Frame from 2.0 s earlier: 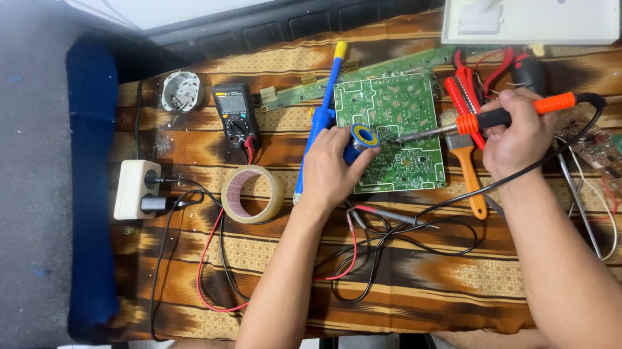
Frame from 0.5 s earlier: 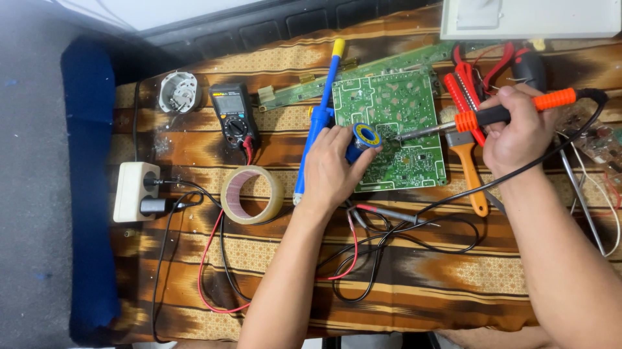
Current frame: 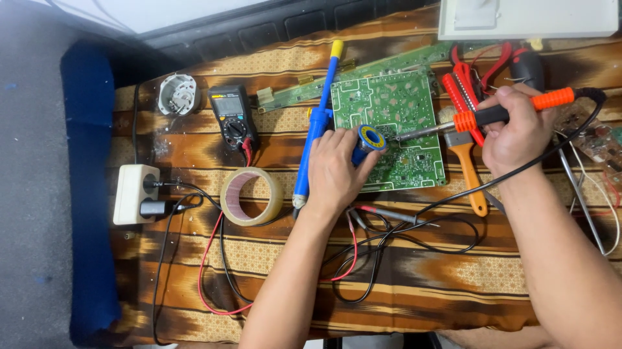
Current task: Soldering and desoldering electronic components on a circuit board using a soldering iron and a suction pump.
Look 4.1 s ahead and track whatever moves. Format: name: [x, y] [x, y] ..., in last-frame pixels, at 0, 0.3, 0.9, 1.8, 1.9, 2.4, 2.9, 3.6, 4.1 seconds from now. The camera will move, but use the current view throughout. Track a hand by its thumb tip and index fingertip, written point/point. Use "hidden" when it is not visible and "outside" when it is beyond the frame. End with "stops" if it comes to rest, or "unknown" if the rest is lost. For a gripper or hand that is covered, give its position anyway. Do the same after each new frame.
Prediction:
orange and black soldering iron: [490, 115] [491, 114] [490, 114] [499, 111] [501, 111] [529, 79] [501, 100] [474, 118] [500, 125]
blue solder wire spool: [369, 142] [367, 139] [370, 141] [309, 119] [290, 119] [293, 128] stops
left hand: [381, 151]/[360, 138] [381, 149]/[358, 133] [382, 151]/[361, 137] [322, 121]/[280, 97] [298, 120]/[268, 99] [306, 125]/[272, 98] [391, 190]/[354, 116] [393, 192]/[349, 115] [392, 186]/[349, 110]
right hand: [503, 95]/[494, 109] [504, 94]/[494, 110] [505, 94]/[495, 109] [520, 91]/[509, 104] [521, 91]/[509, 105] [577, 79]/[532, 68] [517, 95]/[503, 93] [484, 122]/[475, 108] [516, 116]/[501, 117]

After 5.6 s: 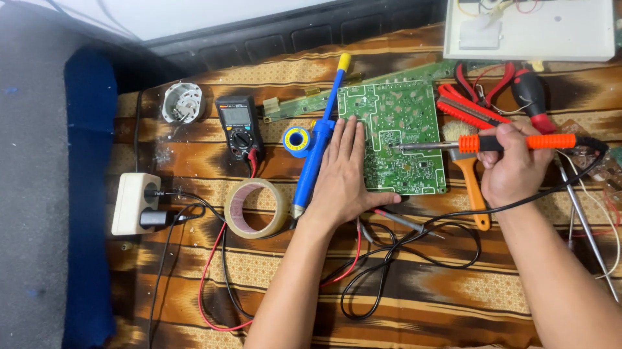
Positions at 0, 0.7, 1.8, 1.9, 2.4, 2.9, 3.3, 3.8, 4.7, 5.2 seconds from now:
square green circuit board: [391, 138] [391, 138] [390, 138] [390, 138] [390, 138] [390, 138] [390, 138] [401, 146] stops
left hand: [401, 199]/[359, 123] [402, 199]/[359, 123] [401, 199]/[359, 123] [402, 199]/[360, 123] [402, 198]/[359, 123] [402, 199]/[358, 123] [402, 199]/[359, 124] [456, 315]/[448, 196] [449, 223]/[422, 176] [406, 179]/[382, 128]
right hand: [500, 131]/[507, 149] [500, 130]/[495, 147] [503, 129]/[489, 141] [503, 129]/[488, 141] [504, 132]/[491, 144] [504, 127]/[493, 140] [503, 127]/[492, 138] [505, 125]/[508, 139] [501, 124]/[505, 141] [504, 124]/[493, 137]

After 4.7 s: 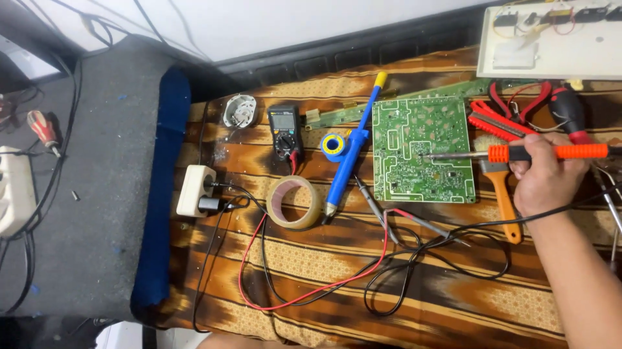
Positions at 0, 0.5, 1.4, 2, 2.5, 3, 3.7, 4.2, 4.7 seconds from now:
square green circuit board: [422, 149] [422, 149] [409, 146] [408, 146] [408, 146] [412, 145] stops
left hand: [449, 205]/[431, 168] [426, 183]/[406, 136] [424, 189]/[392, 134] stops
right hand: [529, 139]/[533, 156] [530, 139]/[520, 151] [531, 144]/[519, 152] [534, 144]/[523, 151] [533, 144]/[522, 152] stops

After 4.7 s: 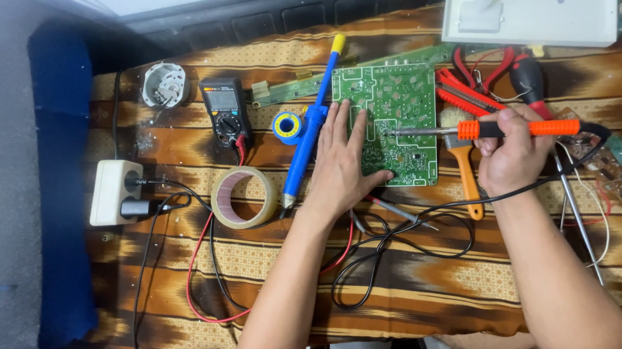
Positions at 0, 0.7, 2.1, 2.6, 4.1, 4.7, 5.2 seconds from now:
right hand: [503, 115]/[491, 131] [499, 115]/[499, 135] [500, 117]/[501, 140] [500, 118]/[492, 135] [504, 117]/[493, 131] [500, 118]/[498, 141] [500, 117]/[496, 138]

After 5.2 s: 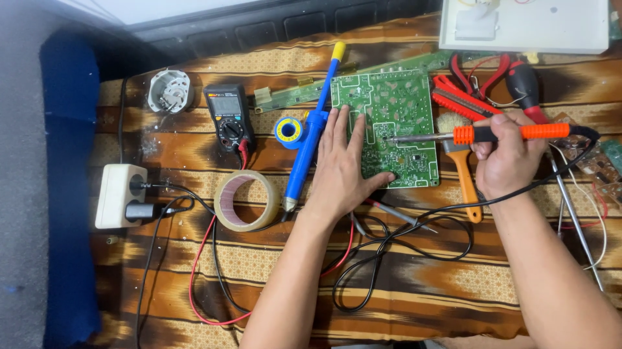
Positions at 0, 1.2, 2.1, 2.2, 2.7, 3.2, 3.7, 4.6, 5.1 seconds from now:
right hand: [496, 121]/[493, 141] [497, 120]/[496, 143] [498, 119]/[485, 137] [497, 119]/[488, 136] [498, 118]/[492, 137] [499, 117]/[487, 135] [497, 117]/[485, 131] [497, 118]/[490, 132] [495, 120]/[502, 138]

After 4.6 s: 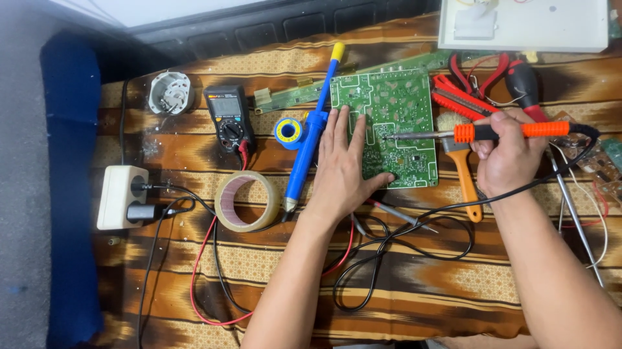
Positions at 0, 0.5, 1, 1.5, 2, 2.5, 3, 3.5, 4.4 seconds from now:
orange and black soldering iron: [482, 133] [482, 133] [482, 132] [482, 133] [482, 133] [482, 131] [481, 134] [479, 132] outside
left hand: [392, 176]/[362, 115] [392, 176]/[362, 115] [392, 175]/[362, 115] [391, 176]/[362, 116] [392, 175]/[361, 116] [367, 143]/[345, 103] [351, 236]/[347, 216] [332, 312]/[329, 301] [509, 221]/[520, 213]
right hand: [496, 118]/[489, 132] [494, 120]/[501, 138] [495, 119]/[495, 138] [494, 119]/[498, 141] [494, 119]/[495, 140] [494, 120]/[501, 123] [490, 118]/[499, 145] [489, 116]/[492, 126] outside

